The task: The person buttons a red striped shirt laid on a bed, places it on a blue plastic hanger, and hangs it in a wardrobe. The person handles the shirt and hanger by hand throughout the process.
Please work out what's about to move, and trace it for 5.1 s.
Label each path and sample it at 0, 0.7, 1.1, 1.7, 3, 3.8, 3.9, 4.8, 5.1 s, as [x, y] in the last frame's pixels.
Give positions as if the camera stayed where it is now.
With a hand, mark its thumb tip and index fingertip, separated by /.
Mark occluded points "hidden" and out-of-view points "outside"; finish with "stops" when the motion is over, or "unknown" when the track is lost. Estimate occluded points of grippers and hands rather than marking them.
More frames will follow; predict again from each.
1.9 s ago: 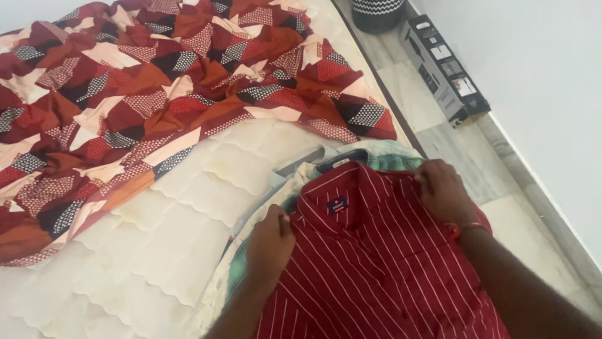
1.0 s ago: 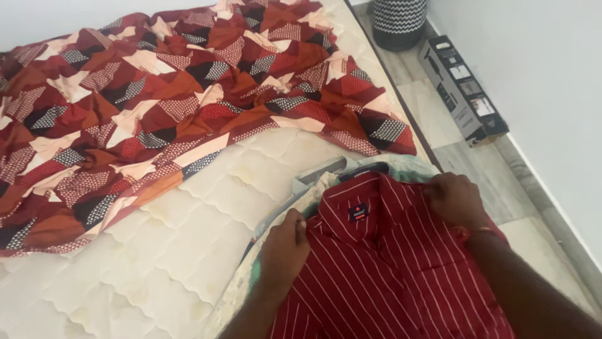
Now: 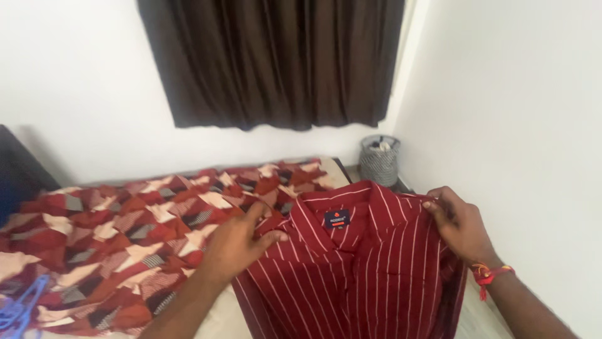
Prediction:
red striped shirt: [348, 301] outside outside outside outside outside outside outside outside
left hand: [281, 239]/[263, 216] outside outside unknown
right hand: [427, 203]/[428, 199] [272, 279]/[267, 267] outside/[161, 329] outside outside outside outside outside outside

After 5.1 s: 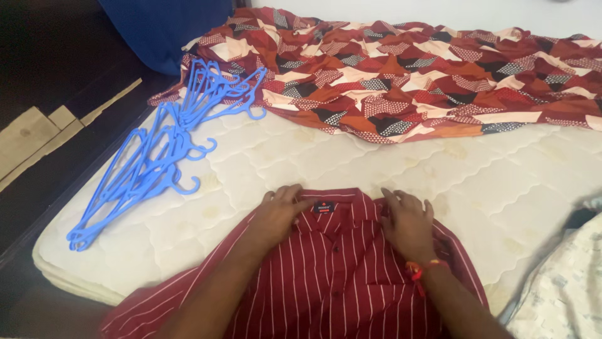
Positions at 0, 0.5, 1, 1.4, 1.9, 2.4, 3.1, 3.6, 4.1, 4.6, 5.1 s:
left hand: [296, 219]/[313, 200] [306, 181]/[309, 174] [319, 221]/[321, 218] [314, 246]/[321, 232] [324, 239]/[324, 227] [328, 242]/[326, 234] [325, 239]/[325, 235] [318, 230]/[317, 227] [326, 250]/[318, 227] [324, 290]/[317, 261] [324, 295]/[330, 279]
right hand: [384, 219]/[385, 188] [388, 186]/[391, 185] [348, 219]/[354, 219] [322, 235]/[337, 236] [332, 236]/[335, 234] [336, 238]/[336, 236] [337, 237]/[335, 232] [342, 233]/[340, 231] [337, 245]/[340, 236] [328, 285]/[341, 267] [328, 287]/[337, 286]

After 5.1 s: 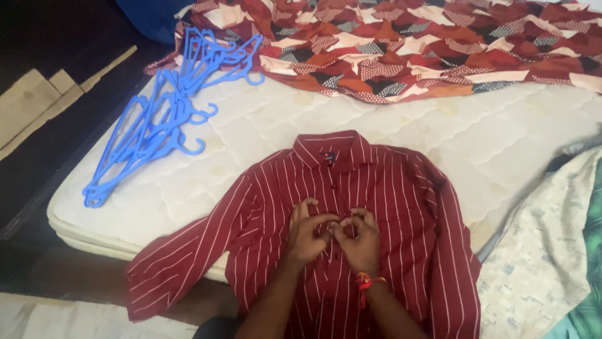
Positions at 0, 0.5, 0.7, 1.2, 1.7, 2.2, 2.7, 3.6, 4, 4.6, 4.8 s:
left hand: [330, 233]/[335, 220] [336, 226]/[333, 218] [334, 223]/[332, 219] [332, 224]/[330, 220] [331, 217]/[328, 214] [331, 219]/[328, 217] [332, 218]/[328, 216] [330, 263]/[329, 237] [332, 275]/[336, 259] [328, 264]/[335, 259] [329, 261]/[334, 261]
right hand: [334, 227]/[341, 226] [340, 222]/[339, 221] [337, 223]/[337, 223] [338, 224]/[340, 223] [334, 222]/[341, 222] [332, 226]/[340, 225] [334, 224]/[339, 223] [336, 253]/[343, 240] [338, 269]/[347, 268] [335, 269]/[344, 265] [332, 267]/[344, 268]

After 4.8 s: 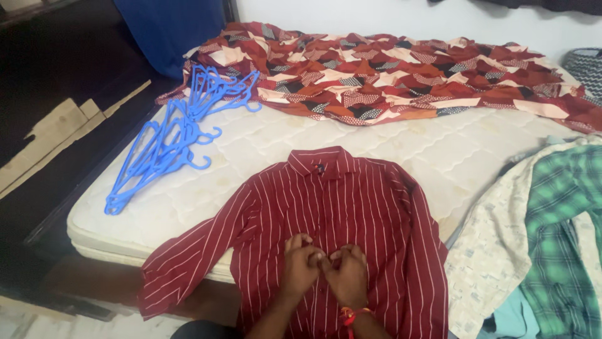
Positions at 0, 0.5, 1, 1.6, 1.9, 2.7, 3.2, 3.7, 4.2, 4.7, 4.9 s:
red striped shirt: [325, 239] [326, 234] [327, 229] [329, 227] stops
left hand: [319, 255]/[323, 254] [325, 259]/[323, 253] [326, 253]/[325, 249] [324, 252]/[326, 249] [325, 253]/[327, 250] [329, 256]/[335, 252] [330, 253]/[334, 252] [332, 253]/[334, 253] [331, 253]/[335, 250] [328, 257]/[333, 250] [325, 263]/[331, 248]
right hand: [322, 260]/[332, 261] [334, 257]/[334, 257] [334, 256]/[336, 256] [333, 256]/[336, 253] [334, 258]/[334, 253] [342, 256]/[340, 251] [341, 255]/[339, 252] [340, 259]/[339, 254] [343, 258]/[341, 253] [339, 259]/[340, 253] [334, 268]/[342, 259]

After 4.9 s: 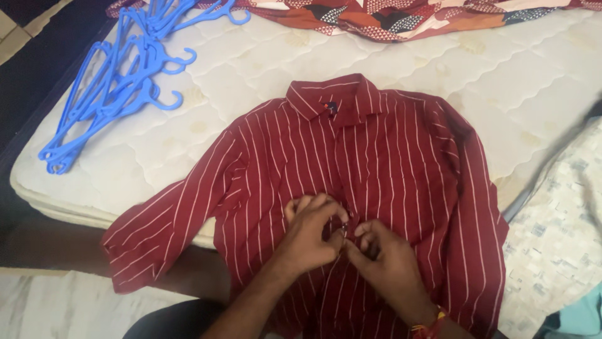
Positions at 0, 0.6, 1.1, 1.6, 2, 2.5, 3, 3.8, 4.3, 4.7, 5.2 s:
red striped shirt: [346, 192] [349, 202] [344, 201] [345, 199] [349, 198] [352, 196] [349, 195] [352, 199] [347, 201] stops
left hand: [335, 241]/[344, 223] [329, 272]/[337, 235] [335, 283]/[334, 278] [337, 286]/[338, 280] [336, 283]/[339, 275] [337, 277]/[341, 271] [335, 277]/[342, 272] [312, 278]/[317, 272] [320, 333]/[312, 331] [333, 333]/[322, 322] [336, 309]/[337, 309]
right hand: [347, 248]/[358, 235] [344, 275]/[359, 266] [338, 290]/[346, 283] [352, 284]/[349, 285] [352, 282]/[350, 280] [354, 279]/[351, 273] [354, 277]/[350, 273] [371, 280]/[370, 279] [329, 328]/[346, 332] [349, 325]/[351, 325] [350, 320]/[351, 323]

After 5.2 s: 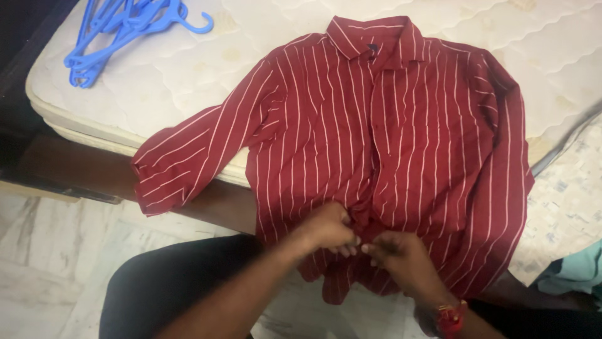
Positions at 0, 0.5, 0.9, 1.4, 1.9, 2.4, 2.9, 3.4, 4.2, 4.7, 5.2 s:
red striped shirt: [376, 143] [376, 148] [380, 152] [378, 155] [374, 160] [374, 156] [375, 149] [374, 146] [374, 146] [369, 149] [369, 156]
left hand: [354, 239]/[354, 239] [355, 243]/[351, 239] [354, 248]/[349, 242] [344, 241]/[344, 237] [343, 242]/[345, 236] [346, 262]/[337, 257] [345, 258]/[336, 247] [354, 261]/[350, 254] [343, 251]/[345, 245] [334, 257]/[336, 254] [336, 265]/[330, 262]
right hand: [366, 248]/[366, 252] [366, 245]/[364, 246] [366, 252]/[366, 249] [368, 238]/[370, 235] [371, 242]/[374, 237] [363, 262]/[364, 258] [355, 262]/[366, 253] [358, 262]/[353, 259] [359, 258]/[354, 256] [376, 247]/[371, 243] [353, 259]/[356, 253]

